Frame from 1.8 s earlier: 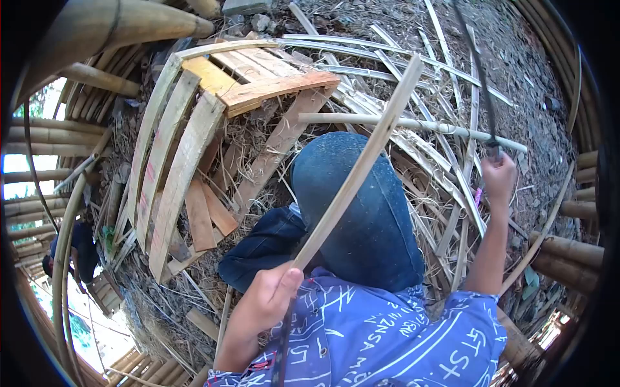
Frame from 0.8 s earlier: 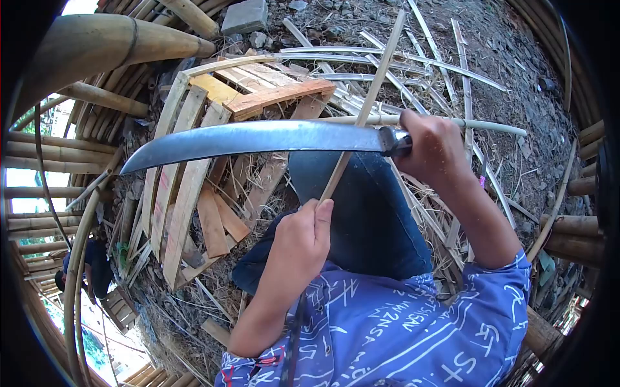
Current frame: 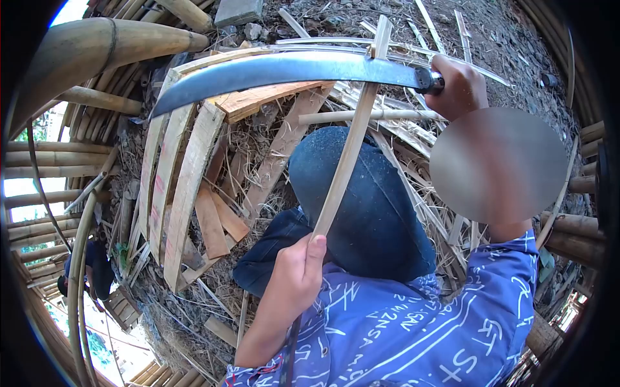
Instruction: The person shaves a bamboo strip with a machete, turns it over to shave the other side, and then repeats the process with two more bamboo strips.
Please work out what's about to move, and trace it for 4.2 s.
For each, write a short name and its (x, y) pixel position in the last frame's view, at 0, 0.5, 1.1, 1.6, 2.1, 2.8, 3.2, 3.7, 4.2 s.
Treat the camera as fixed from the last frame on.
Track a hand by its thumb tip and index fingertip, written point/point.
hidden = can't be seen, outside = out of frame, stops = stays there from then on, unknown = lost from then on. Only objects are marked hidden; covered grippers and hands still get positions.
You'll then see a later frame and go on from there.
machete: (305, 66) (297, 93) (285, 136) (302, 109) (329, 86) (475, 73) (408, 47) (270, 150) (334, 54)
flat bamboo strip: (339, 186) (313, 208) (319, 208) (316, 214) (318, 214) (294, 208) (307, 197) (338, 210) (340, 212)
left hand: (321, 230)/(321, 255) (283, 278)/(290, 300) (298, 270)/(300, 290) (295, 275)/(293, 292) (295, 275)/(296, 291) (269, 278)/(276, 297) (282, 264)/(288, 290) (308, 256)/(310, 282) (313, 273)/(315, 293)
right hand: (435, 76)/(437, 70) (488, 111)/(492, 110) (412, 142)/(423, 131) (429, 105)/(435, 98) (446, 102)/(452, 92) (491, 147)/(493, 148) (425, 138)/(429, 138) (411, 155)/(421, 146) (439, 103)/(446, 100)

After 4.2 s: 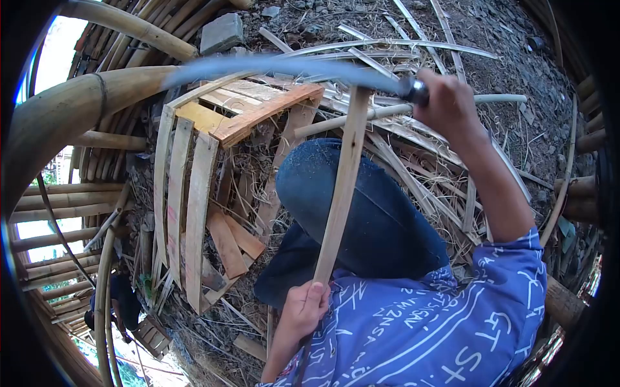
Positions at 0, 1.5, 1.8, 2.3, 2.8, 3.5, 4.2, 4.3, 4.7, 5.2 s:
machete: (305, 67) (267, 161) (261, 165) (269, 108) (331, 43) (371, 39) (261, 103) (260, 104) (411, 61) (403, 64)
flat bamboo strip: (337, 218) (335, 219) (332, 220) (330, 214) (327, 216) (329, 195) (330, 204) (329, 206) (313, 219) (302, 198)
left hand: (317, 280)/(323, 299) (321, 272)/(324, 293) (318, 275)/(324, 295) (318, 280)/(326, 298) (316, 282)/(325, 301) (313, 267)/(320, 286) (316, 273)/(321, 286) (315, 273)/(320, 292) (298, 290)/(310, 305) (291, 261)/(311, 283)
right hand: (418, 92)/(424, 87) (393, 136)/(396, 123) (382, 135)/(388, 117) (388, 109)/(394, 99) (404, 88)/(409, 77) (409, 121)/(416, 122) (389, 102)/(395, 91) (385, 97)/(392, 88) (440, 111)/(445, 111) (400, 125)/(404, 126)

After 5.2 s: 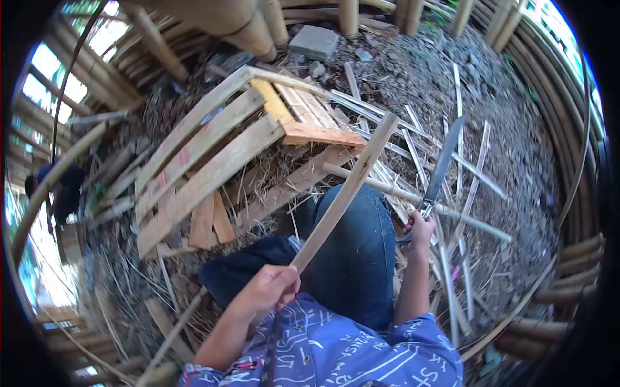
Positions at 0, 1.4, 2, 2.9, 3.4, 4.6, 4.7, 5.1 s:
machete: (442, 169) (463, 165) (461, 170) (468, 181) (462, 184) (461, 195) (471, 200) (498, 202)
flat bamboo strip: (329, 221) (373, 205) (367, 202) (379, 203) (394, 217) (363, 229) (362, 240) (360, 211)
left hand: (293, 263)/(294, 290) (354, 216)/(332, 242) (351, 207)/(330, 249) (362, 210)/(335, 246) (385, 222)/(347, 247) (330, 242)/(314, 261) (340, 248)/(319, 267) (340, 226)/(325, 243)
right hand: (412, 210)/(414, 213) (409, 202)/(414, 200) (413, 198)/(418, 201) (423, 201)/(426, 199) (416, 205)/(421, 195) (424, 205)/(432, 203) (429, 211)/(439, 211) (420, 240)/(431, 236)

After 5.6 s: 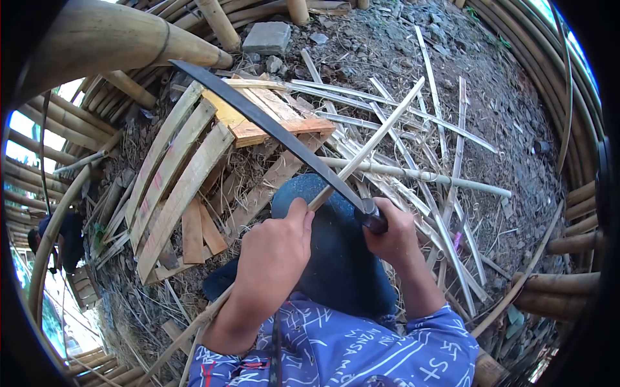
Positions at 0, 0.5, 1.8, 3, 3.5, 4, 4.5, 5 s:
machete: (281, 134) (247, 172) (435, 100) (295, 119) (445, 117) (253, 159) (248, 170) (396, 113)
flat bamboo strip: (323, 196) (333, 182) (317, 192) (300, 200) (310, 198) (304, 201) (298, 203) (294, 206)
left hand: (308, 212)/(296, 219) (307, 212)/(299, 209) (288, 212)/(277, 226) (292, 217)/(277, 230) (287, 212)/(274, 234) (292, 209)/(274, 235) (292, 210)/(273, 229) (276, 222)/(262, 244)
right hand: (369, 218)/(371, 200) (359, 213)/(362, 199) (405, 183)/(409, 191) (388, 164)/(389, 160) (418, 185)/(422, 191) (357, 205)/(362, 193) (362, 185)/(366, 177) (422, 146)/(423, 145)

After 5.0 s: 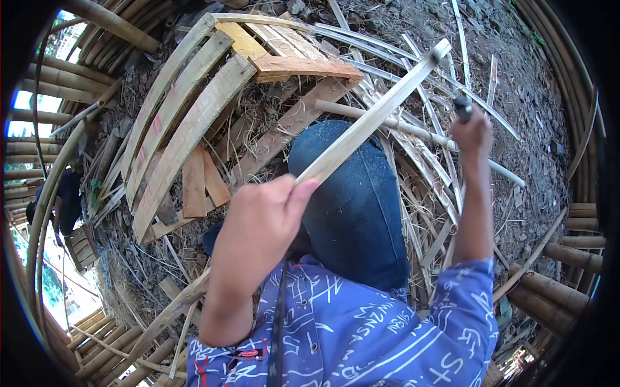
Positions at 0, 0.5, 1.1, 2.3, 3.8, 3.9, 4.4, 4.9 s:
machete: (441, 73) (470, 118) (513, 102) (452, 117) (526, 169) (543, 188) (447, 86) (350, 85)
flat bamboo strip: (334, 157) (346, 148) (340, 155) (318, 159) (357, 207) (368, 204) (397, 165) (393, 165)
left hand: (311, 177)/(287, 203) (308, 180)/(292, 210) (298, 183)/(282, 190) (247, 223)/(219, 203) (272, 254)/(262, 264) (279, 251)/(267, 260) (314, 228)/(295, 239) (321, 228)/(301, 239)
right hand: (463, 114)/(464, 113) (439, 161)/(444, 165) (462, 96)/(422, 72) (461, 98)/(448, 83) (500, 146)/(505, 146) (506, 162)/(514, 160) (423, 190)/(435, 182) (425, 176)/(429, 170)

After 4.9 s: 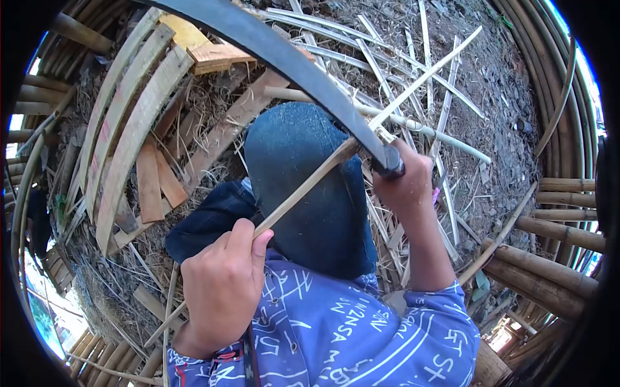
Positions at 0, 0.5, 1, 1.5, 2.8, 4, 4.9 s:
machete: (295, 68) (355, 56) (474, 68) (426, 66) (424, 75) (382, 82) (356, 73)
flat bamboo strip: (344, 152) (344, 145) (326, 168) (324, 151) (321, 152) (323, 150) (323, 147)
left hand: (268, 229)/(248, 242) (263, 233)/(240, 250) (237, 246)/(219, 265) (237, 216)/(234, 248) (231, 217)/(221, 242) (234, 216)/(229, 243) (239, 214)/(237, 239)
right hand: (383, 160)/(387, 154) (409, 138)/(412, 135) (442, 137)/(441, 142) (400, 152)/(409, 140) (402, 156)/(412, 152) (379, 167)/(387, 160) (380, 175)/(383, 144)

